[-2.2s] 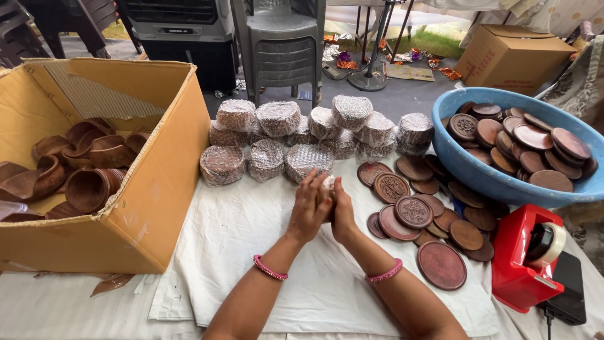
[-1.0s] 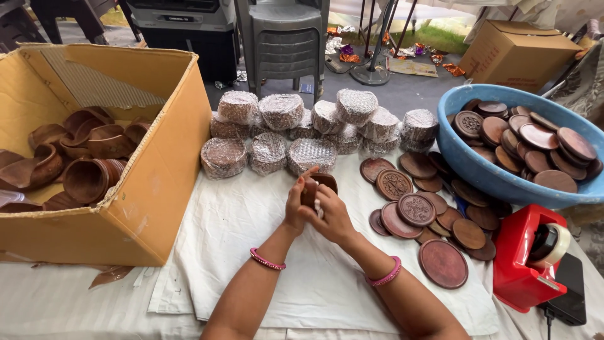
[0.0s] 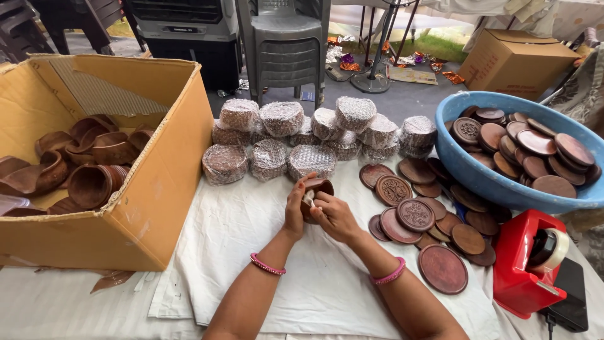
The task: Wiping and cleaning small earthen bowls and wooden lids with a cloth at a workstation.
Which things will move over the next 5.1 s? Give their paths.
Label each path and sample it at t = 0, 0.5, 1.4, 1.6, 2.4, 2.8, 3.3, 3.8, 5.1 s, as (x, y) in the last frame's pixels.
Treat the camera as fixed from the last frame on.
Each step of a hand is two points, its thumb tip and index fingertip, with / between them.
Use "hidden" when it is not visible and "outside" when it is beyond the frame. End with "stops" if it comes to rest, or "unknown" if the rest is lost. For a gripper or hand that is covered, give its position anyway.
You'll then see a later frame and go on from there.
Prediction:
white cleaning cloth: (310, 197) (306, 197) (313, 197) (315, 197) (318, 189) (330, 188) (315, 186) (326, 213) (331, 216)
left hand: (300, 183)/(314, 172) (294, 179)/(314, 173) (293, 181)/(317, 173) (297, 180)/(318, 176) (298, 182)/(306, 168) (309, 191)/(307, 166) (292, 181)/(313, 182) (311, 192)/(314, 170) (317, 194)/(319, 170)
right hand: (311, 209)/(319, 214) (304, 224)/(305, 199) (303, 216)/(311, 213) (305, 216)/(319, 211) (302, 216)/(316, 190) (340, 181)/(330, 188) (316, 212)/(310, 204) (321, 196)/(312, 199) (327, 198)/(324, 202)

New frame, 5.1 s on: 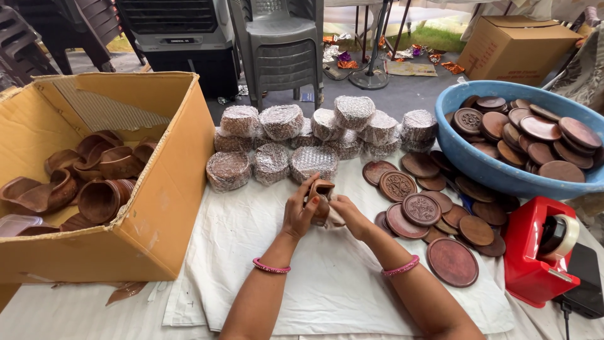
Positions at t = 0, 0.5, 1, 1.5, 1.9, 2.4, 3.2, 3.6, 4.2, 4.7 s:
white cleaning cloth: (333, 216) (313, 199) (333, 202) (329, 177) (345, 192) (343, 197) (344, 198) (323, 189) (340, 198) (333, 188)
notched brown wooden bowl: (320, 201) (317, 198) (321, 197) (323, 211) (328, 202) (330, 206) (332, 203) (321, 204) (327, 206) (328, 206)
left hand: (316, 196)/(317, 172) (296, 182)/(321, 174) (321, 200)/(318, 171) (314, 196)/(330, 190) (321, 208)/(324, 174) (324, 211)/(326, 182) (322, 207)/(326, 181) (326, 204)/(318, 187) (327, 204)/(325, 186) (334, 217)/(324, 186)
right hand: (328, 199)/(326, 203) (318, 215)/(313, 208) (327, 203)/(322, 198) (330, 200)/(315, 186) (335, 199)/(337, 182) (338, 199)/(338, 182) (338, 201)/(338, 183) (329, 197)/(321, 182) (342, 195)/(339, 184) (334, 198)/(332, 186)

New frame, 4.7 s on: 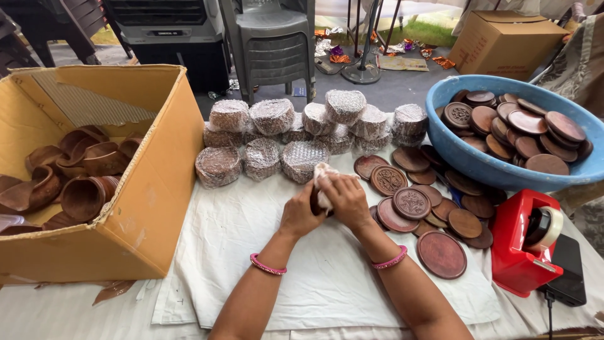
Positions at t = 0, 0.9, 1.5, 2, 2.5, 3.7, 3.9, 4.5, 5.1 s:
white cleaning cloth: (324, 181) (333, 183) (324, 188) (324, 189) (338, 185) (319, 190) (316, 188) (369, 184) (400, 205)
notched brown wooden bowl: (319, 199) (322, 194) (318, 201) (319, 200) (321, 194) (307, 192) (305, 193) (307, 195) (302, 197)
carved round wooden lid: (412, 203) (412, 203) (412, 203) (412, 203) (412, 203) (412, 203) (412, 203) (412, 203) (395, 198)
left hand: (326, 210)/(315, 179) (320, 196)/(316, 174) (318, 199)/(315, 182) (318, 199)/(315, 181) (321, 195)/(310, 180) (309, 181)/(298, 174) (307, 182)/(299, 171) (297, 181)/(288, 173) (329, 199)/(326, 188)
right hand: (325, 191)/(323, 179) (332, 188)/(331, 174) (332, 188)/(328, 173) (332, 188)/(326, 172) (333, 195)/(333, 178) (322, 194)/(321, 185) (314, 215)/(303, 199) (368, 174)/(378, 173) (391, 209)/(393, 190)

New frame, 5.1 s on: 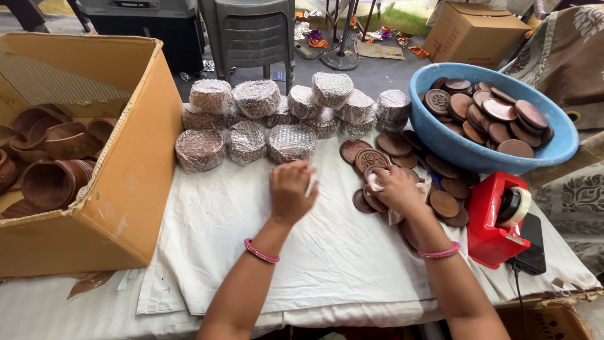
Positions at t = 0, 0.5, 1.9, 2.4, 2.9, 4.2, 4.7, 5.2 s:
white cleaning cloth: (382, 187) (434, 189) (302, 178) (301, 166) (309, 164) (325, 165) (320, 172) (310, 175)
notched brown wooden bowl: (291, 179) (280, 182) (274, 174) stops
plain brown wooden lid: (444, 203) hidden hidden hidden (301, 179) (315, 175) (311, 179) (307, 182)
left hand: (316, 181)/(312, 170) (310, 186)/(310, 183) (290, 167)/(317, 162) (295, 162)/(313, 154) (293, 161)/(306, 151) (321, 171)/(316, 154) (281, 163)/(312, 155) (295, 162)/(302, 149)
right hand: (374, 190)/(375, 172) (448, 172)/(449, 165) (293, 199)/(296, 170) (305, 181)/(309, 155) (313, 177)/(313, 157) (323, 171)/(326, 171) (299, 191)/(298, 166) (311, 188)/(309, 176)

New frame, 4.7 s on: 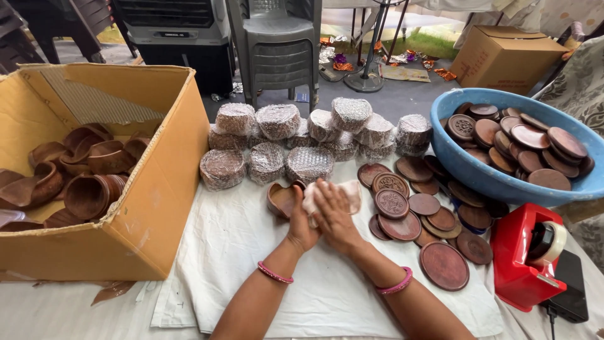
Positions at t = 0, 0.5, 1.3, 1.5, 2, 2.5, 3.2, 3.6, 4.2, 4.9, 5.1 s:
white cleaning cloth: (332, 197) (321, 201) (326, 203) (326, 209) (335, 196) (332, 196) (336, 204) (314, 201) (315, 194) (321, 190) (316, 203)
plain brown wooden lid: (322, 204) (318, 207) (316, 204) (318, 204) (316, 196) (315, 192) (327, 196) hidden hidden (316, 203) (312, 199)
left hand: (293, 188)/(325, 181) (308, 187)/(316, 174) (313, 194)/(325, 177) (308, 193)/(322, 179) (299, 185)/(318, 175) (284, 185)/(316, 173) (324, 193)/(326, 187) (301, 187)/(320, 177) (306, 190)/(318, 176) (312, 192)/(322, 177) (303, 192)/(310, 177)
right hand: (311, 216)/(310, 191) (322, 213)/(320, 201) (327, 211)/(329, 202) (312, 231)/(313, 223) (316, 219)/(304, 203) (319, 215)/(314, 200) (332, 197)/(342, 190) (309, 223)/(307, 203) (317, 217)/(307, 199) (320, 205)/(322, 186) (320, 216)/(320, 200)

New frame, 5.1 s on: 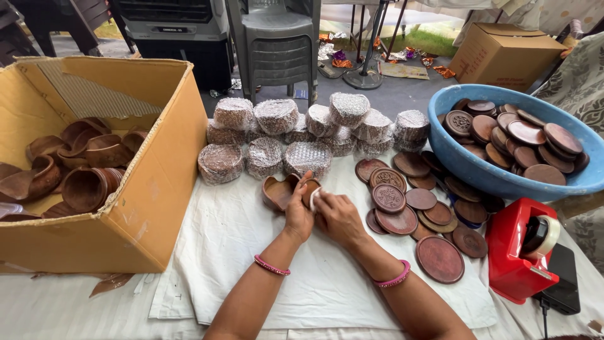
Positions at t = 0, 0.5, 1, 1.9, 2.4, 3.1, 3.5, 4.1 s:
white cleaning cloth: (316, 197) (315, 189) (321, 186) (315, 197) (309, 199) (324, 194) (321, 192) (325, 181)
plain brown wooden lid: (311, 194) (309, 192) (315, 199) (316, 195) (313, 190) (316, 198) (316, 202) (321, 203)
left hand: (303, 186)/(310, 172) (299, 182)/(311, 168) (307, 185)/(321, 174) (302, 185)/(318, 176) (299, 183)/(308, 170) (308, 187)/(322, 175) (307, 187)/(322, 177) (315, 190)/(330, 188)
right hand: (319, 211)/(320, 194) (312, 205)/(323, 179) (325, 203)/(321, 186) (315, 223)/(313, 213) (321, 225)/(306, 211) (322, 205)/(324, 196) (318, 214)/(314, 200) (321, 204)/(319, 188)

